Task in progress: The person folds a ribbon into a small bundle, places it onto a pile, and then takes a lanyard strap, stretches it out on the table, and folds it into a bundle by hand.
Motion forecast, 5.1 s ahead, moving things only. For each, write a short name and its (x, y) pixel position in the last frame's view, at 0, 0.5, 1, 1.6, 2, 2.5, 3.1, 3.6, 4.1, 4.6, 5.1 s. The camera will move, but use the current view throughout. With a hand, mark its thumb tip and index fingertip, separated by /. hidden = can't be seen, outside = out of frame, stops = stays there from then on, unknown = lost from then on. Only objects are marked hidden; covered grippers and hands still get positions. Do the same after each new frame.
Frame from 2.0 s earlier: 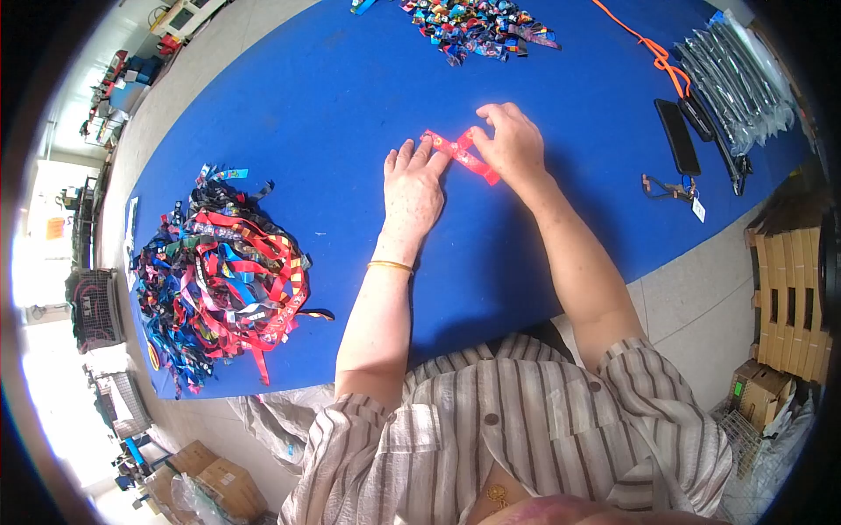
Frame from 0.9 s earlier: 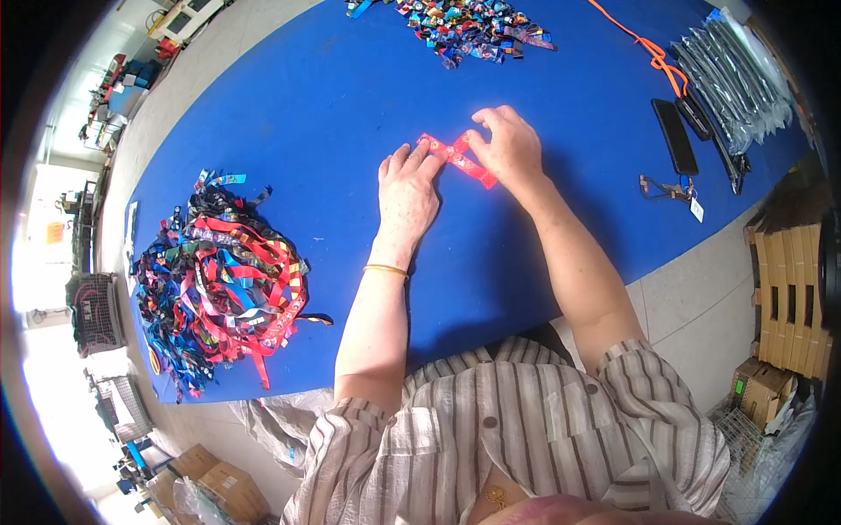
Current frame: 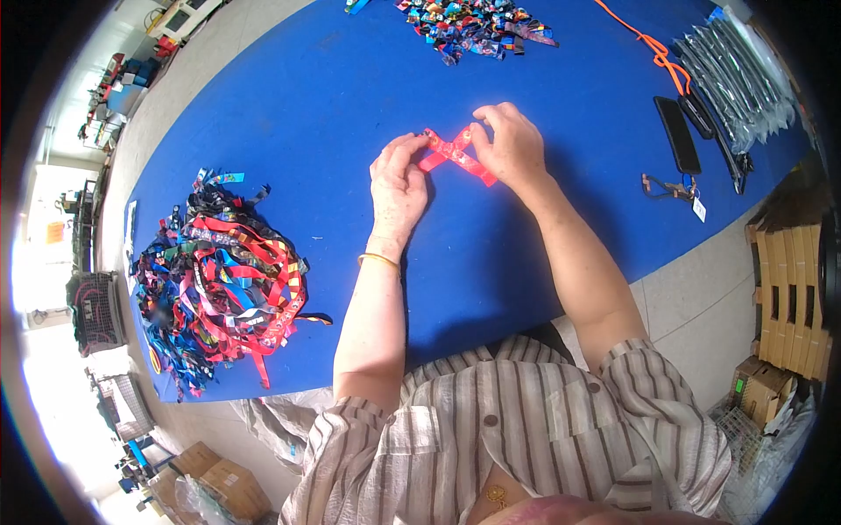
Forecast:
red patterned ribbon bow: (452, 151) (444, 151) (477, 125) (540, 62) (536, 46) (521, 40) (520, 35) stops
left hand: (408, 168)/(423, 140) (398, 158)/(402, 138) (401, 152)/(400, 138) (406, 158)/(403, 138) (409, 161)/(407, 140) unknown
right hand: (474, 127)/(480, 116) (454, 150)/(455, 136) (491, 127)/(494, 115) (555, 57)/(554, 49) (546, 43)/(544, 36) (528, 35)/(527, 28) (525, 34)/(524, 24) (539, 29)/(536, 14) (532, 40)/(527, 38) (521, 37)/(523, 29) (521, 38)/(523, 30)

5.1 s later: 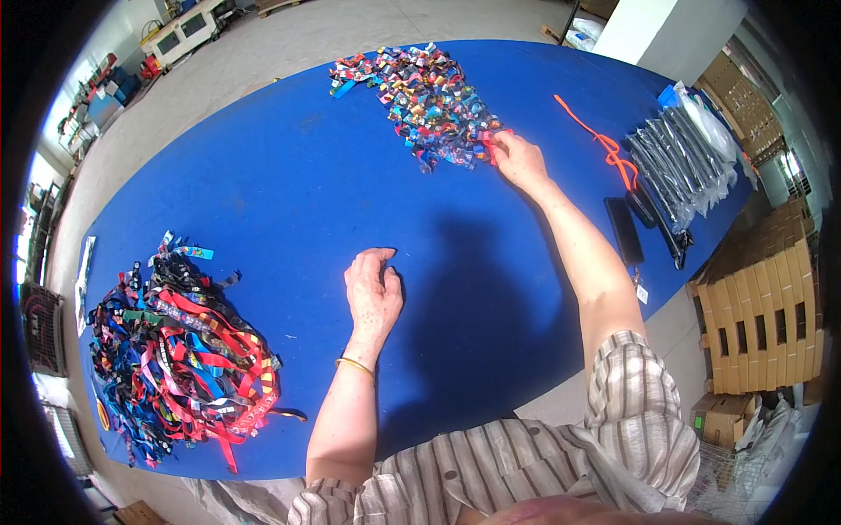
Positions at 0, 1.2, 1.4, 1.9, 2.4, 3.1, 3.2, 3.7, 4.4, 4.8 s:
left hand: (388, 271)/(389, 255) (387, 271)/(389, 255) (387, 272)/(389, 255) (387, 272)/(389, 255) (386, 271)/(387, 255) (444, 294)/(424, 310) (438, 410)/(421, 398) outside outside outside
right hand: (494, 150)/(495, 141) (507, 148)/(500, 146) (499, 154)/(496, 148) (493, 156)/(497, 149) (485, 202)/(483, 195) (487, 223)/(481, 217) stops

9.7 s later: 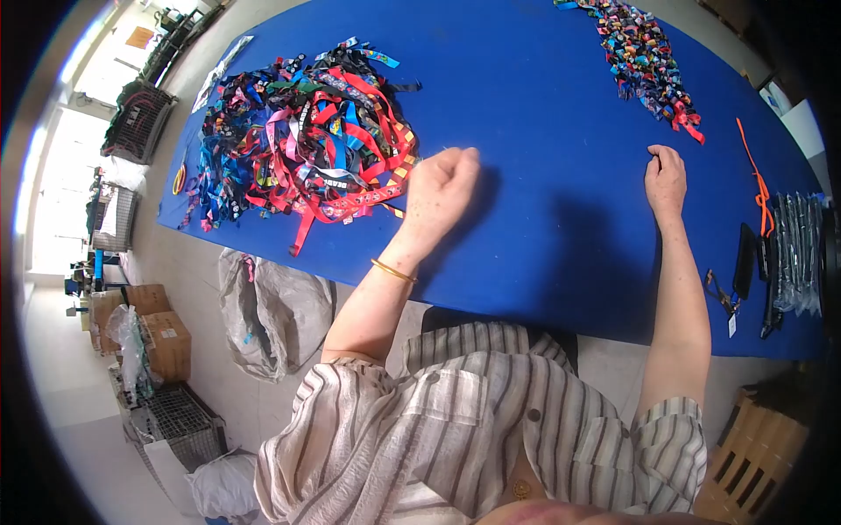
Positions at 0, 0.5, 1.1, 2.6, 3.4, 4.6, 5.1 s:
red patterned lanyard strap: hidden hidden (374, 137) (413, 133) (561, 191) (584, 170) (628, 115)
left hand: (472, 152)/(461, 182) (395, 143)/(389, 155) (389, 135)/(374, 138) (426, 150)/(424, 148) (596, 199)/(610, 191) (573, 154)/(576, 148) (584, 114)/(586, 117)
right hand: (657, 159)/(654, 150) (657, 158)/(654, 149) (658, 161)/(656, 151) (657, 159)/(654, 149) (658, 162)/(656, 152) (600, 158)/(598, 155) (667, 133)/(670, 128)

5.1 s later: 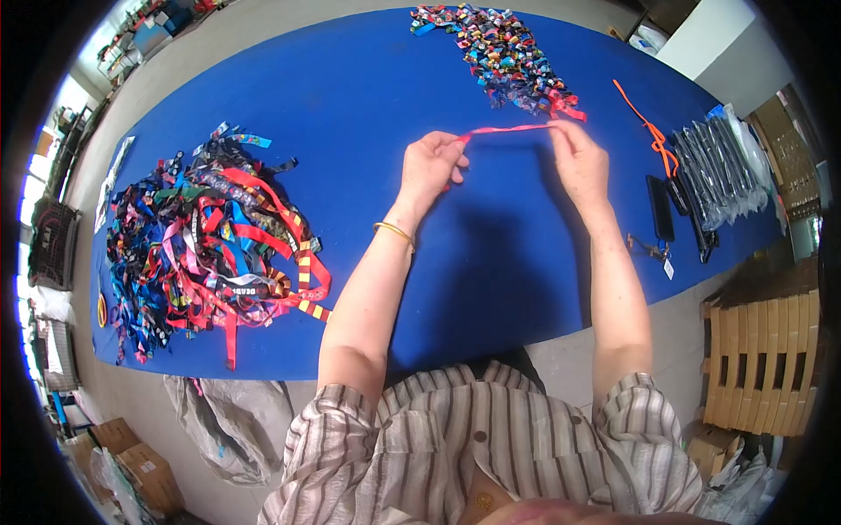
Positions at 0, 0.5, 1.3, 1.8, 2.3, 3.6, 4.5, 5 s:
red patterned lanyard strap: (505, 129) (470, 145) (486, 132) (482, 125) (466, 139) (472, 157) (452, 148) (444, 140)
left hand: (461, 143)/(463, 144) (457, 138)/(462, 137) (473, 158)/(475, 147) (472, 153)/(476, 133) (457, 132)/(460, 129) (473, 150)/(476, 145) (442, 128)/(449, 131) (427, 123)/(436, 125)
right hand: (548, 133)/(550, 125) (477, 128)/(466, 138) (511, 128)/(493, 123) (498, 131)/(486, 121) (477, 140)/(473, 139) (474, 129)/(482, 125) (463, 144)/(460, 138) (466, 150)/(464, 133)

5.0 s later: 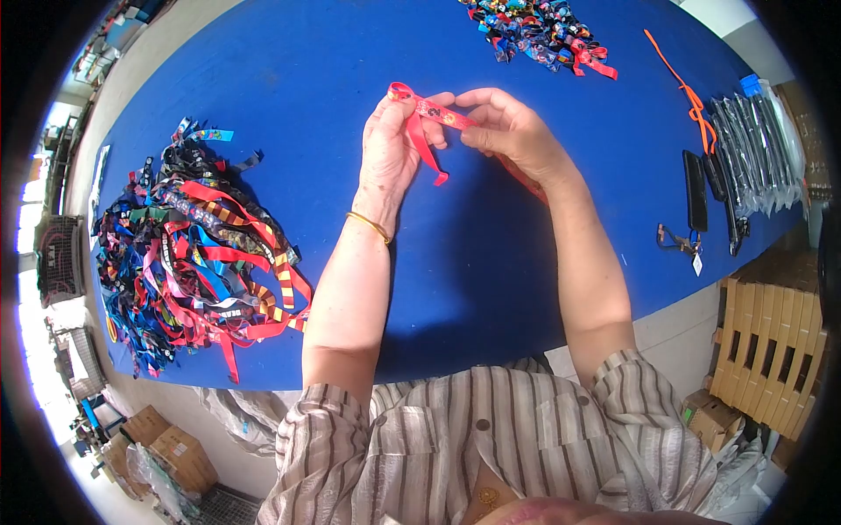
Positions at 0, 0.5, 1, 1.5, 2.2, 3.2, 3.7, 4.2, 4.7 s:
red patterned lanyard strap: (431, 117) (441, 124) (449, 134) (465, 128) (464, 127) (469, 124) (470, 124) (459, 117) (460, 114)
left hand: (406, 96)/(420, 96) (409, 98)/(417, 102) (431, 103)/(432, 106) (456, 120)/(460, 123) (452, 111)/(463, 114) (458, 116)/(466, 118) (459, 116)/(469, 113) (446, 107)/(455, 109) (430, 99)/(442, 93)
right hand: (462, 132)/(459, 105) (480, 107)/(474, 99) (485, 107)/(478, 101) (471, 111)/(460, 107) (471, 114)/(466, 84) (474, 98)/(464, 100) (476, 102)/(466, 102) (464, 116)/(471, 115) (492, 90)/(491, 88)

